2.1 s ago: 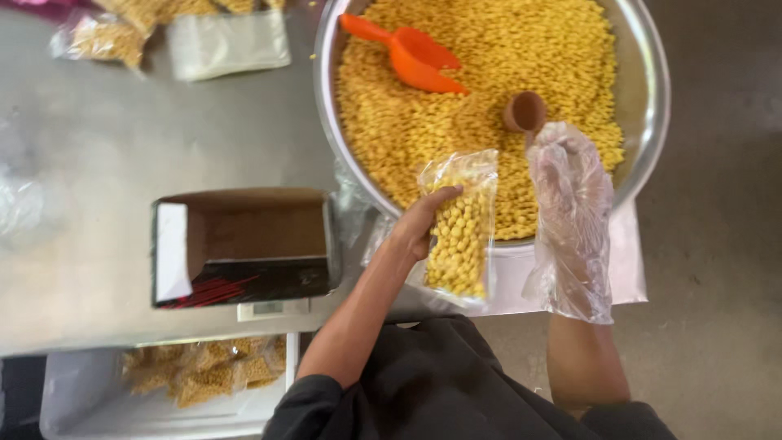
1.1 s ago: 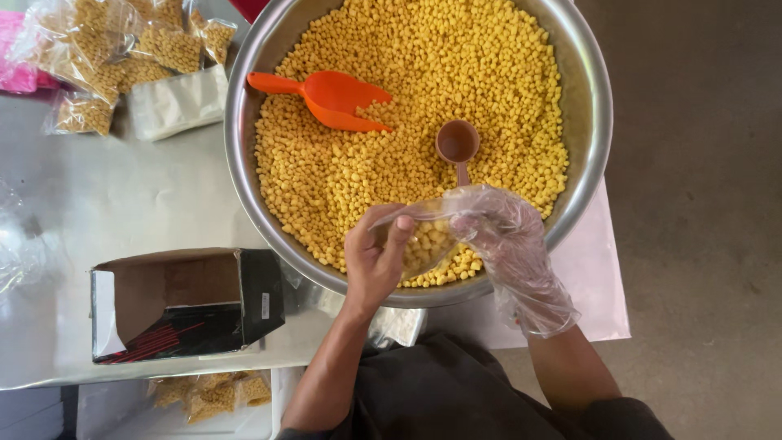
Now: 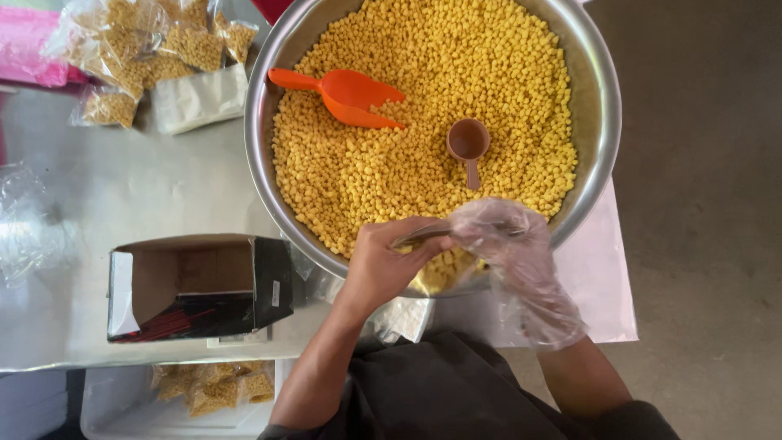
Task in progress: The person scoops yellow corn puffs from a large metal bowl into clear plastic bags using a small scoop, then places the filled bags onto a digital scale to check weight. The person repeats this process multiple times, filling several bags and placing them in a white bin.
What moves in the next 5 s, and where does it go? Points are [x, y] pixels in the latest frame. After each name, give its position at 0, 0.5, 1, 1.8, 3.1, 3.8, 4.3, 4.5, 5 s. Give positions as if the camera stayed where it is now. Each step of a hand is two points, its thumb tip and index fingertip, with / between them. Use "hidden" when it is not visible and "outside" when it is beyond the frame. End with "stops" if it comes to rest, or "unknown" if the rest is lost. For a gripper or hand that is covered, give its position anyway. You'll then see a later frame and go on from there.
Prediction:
clear plastic bag: [445, 257] [435, 293] [354, 345] hidden hidden hidden hidden hidden hidden
clear plastic bag: hidden hidden hidden hidden [379, 303] [406, 358] [399, 348] [391, 359] [373, 337]
left hand: [439, 236]/[439, 225] [402, 322]/[391, 315] [307, 421]/[302, 412] [338, 365]/[329, 350] [398, 322]/[398, 322] [406, 368]/[408, 368] [431, 367]/[415, 375] [421, 379]/[410, 385] [409, 350]/[399, 357]
right hand: [468, 232]/[469, 219] [508, 259]/[493, 263] [437, 316]/[418, 317] [346, 394]/[369, 389] [434, 325]/[440, 320] [417, 341]/[418, 325] [416, 351]/[413, 356] [419, 376]/[422, 383] [421, 357]/[415, 352]

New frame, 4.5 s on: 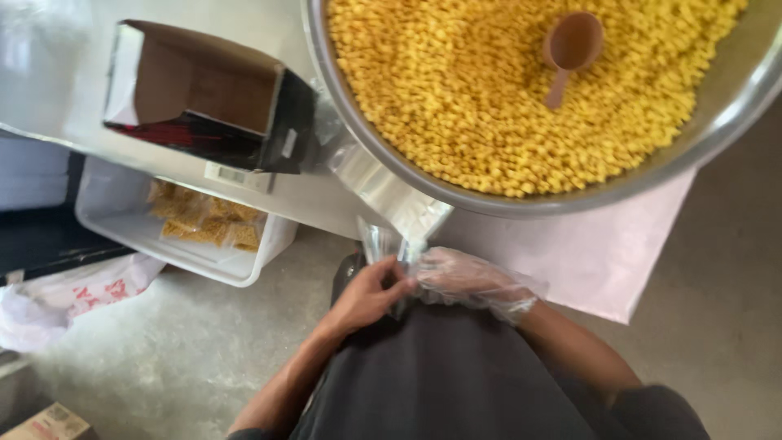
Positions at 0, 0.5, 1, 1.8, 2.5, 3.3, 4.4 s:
small brown measuring scoop: [573, 44] [573, 44] [573, 44] [573, 44] [573, 44] [573, 44] outside
clear plastic bag: [389, 253] [377, 226] [380, 209] [383, 202] [388, 218] [400, 259] [379, 216]
left hand: [412, 281]/[398, 283] [409, 251]/[397, 254] [423, 255]/[419, 255] [395, 244]/[388, 235] [416, 256]/[407, 253] [403, 287]/[415, 224] [385, 248]/[374, 174]
right hand: [410, 279]/[410, 285] [419, 261]/[414, 255] [400, 229]/[393, 229] [378, 190]/[366, 176] [336, 191]/[332, 186] [419, 286]/[408, 285] outside

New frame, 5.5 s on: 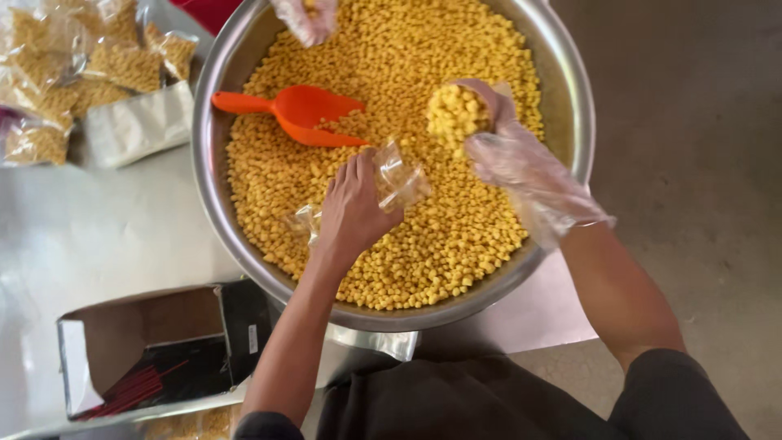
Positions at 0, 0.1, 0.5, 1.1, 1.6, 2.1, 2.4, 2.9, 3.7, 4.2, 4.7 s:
small brown measuring scoop: [462, 110] [445, 116] [428, 103] [431, 174] [430, 106] [465, 77] [422, 178] [450, 112] [463, 147] stops
clear plastic bag: [378, 189] [391, 177] [398, 161] [344, 161] [395, 159] [374, 147] [338, 171] [392, 165] [391, 261] [409, 266] [419, 211]
left hand: [400, 210]/[368, 149] [414, 198]/[375, 136] [417, 187]/[359, 117] [371, 185]/[311, 122] [411, 188]/[374, 128] [399, 171]/[318, 119] [361, 184]/[308, 143] [409, 190]/[374, 134] [390, 222]/[397, 223] [410, 234]/[413, 233] [444, 233]/[379, 177]
right hand: [460, 151]/[467, 91] [453, 146]/[474, 79] [442, 133]/[460, 65] [437, 164]/[434, 153] [450, 132]/[461, 62] [471, 103]/[493, 52] [429, 178]/[430, 162] [476, 110]/[470, 84] [450, 183]/[474, 151] [460, 190]/[486, 162] [472, 242]/[459, 176]

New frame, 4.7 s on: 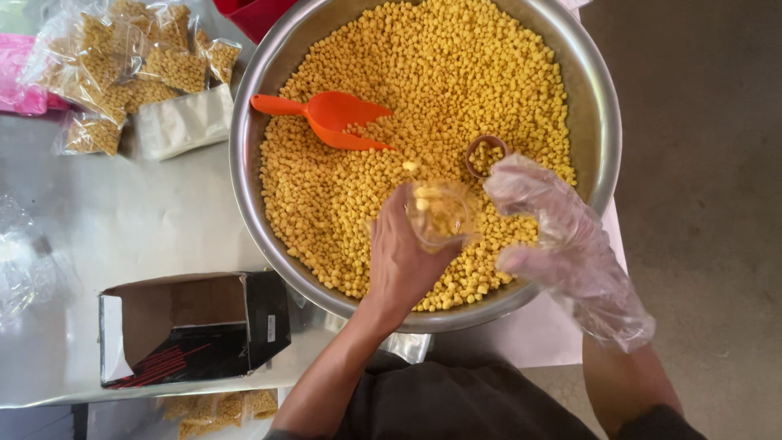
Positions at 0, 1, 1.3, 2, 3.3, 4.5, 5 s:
clear plastic bag: [440, 216] [452, 254] [344, 247] [191, 304] [123, 342] [96, 380] [182, 418]
left hand: [463, 239]/[403, 181] [452, 295]/[442, 244] [336, 338]/[304, 297] outside outside outside [137, 420]/[131, 402]
right hand: [488, 246]/[480, 183] [485, 274]/[465, 251] [352, 252]/[346, 237] [175, 307]/[176, 300] [191, 437]/[198, 435] [124, 374]/[115, 372] [200, 394]/[201, 380]

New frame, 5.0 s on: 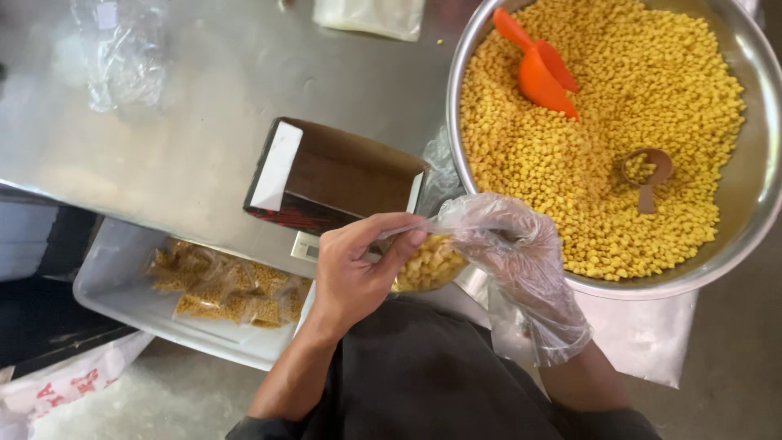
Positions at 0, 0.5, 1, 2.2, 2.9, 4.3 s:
clear plastic bag: [429, 259] [434, 269] [438, 259] [383, 316] [328, 348] hidden
left hand: [421, 236]/[416, 218] [437, 231]/[429, 214] [427, 230]/[431, 214] [371, 317]/[335, 324] [308, 385]/[298, 380] [502, 289]/[490, 258]
right hand: [458, 243]/[464, 231] [462, 236]/[469, 219] [477, 231]/[475, 220] [436, 277]/[435, 269] [360, 342]/[347, 328] [570, 353]/[567, 352]

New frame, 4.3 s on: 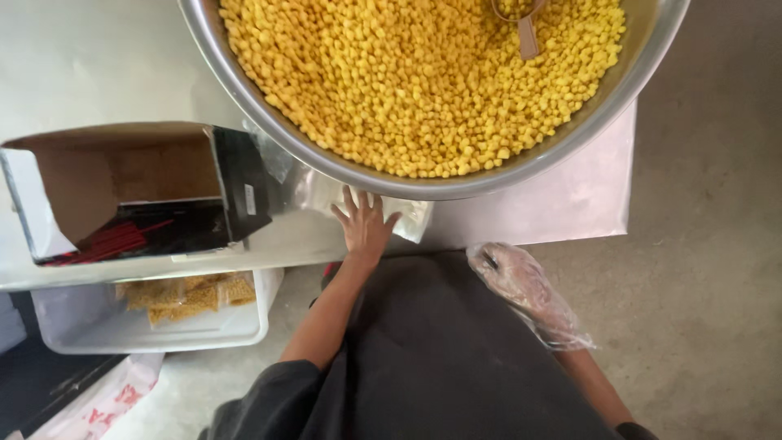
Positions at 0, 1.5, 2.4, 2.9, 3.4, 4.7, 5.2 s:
small brown measuring scoop: [518, 7] [518, 7] [518, 7] [518, 7] [518, 7] outside outside
clear plastic bag: hidden [403, 239] [368, 243] [357, 225] [365, 245] [364, 260] [373, 255]
left hand: [401, 207]/[378, 177] [410, 249]/[399, 266] [432, 253]/[423, 251] [406, 255]/[404, 255] [418, 288]/[409, 237] [395, 282]/[345, 223] [402, 284]/[350, 219]
right hand: [470, 258]/[475, 253] [439, 252]/[440, 248] [425, 230]/[405, 220] [374, 234]/[355, 223] [358, 246]/[340, 245] outside outside

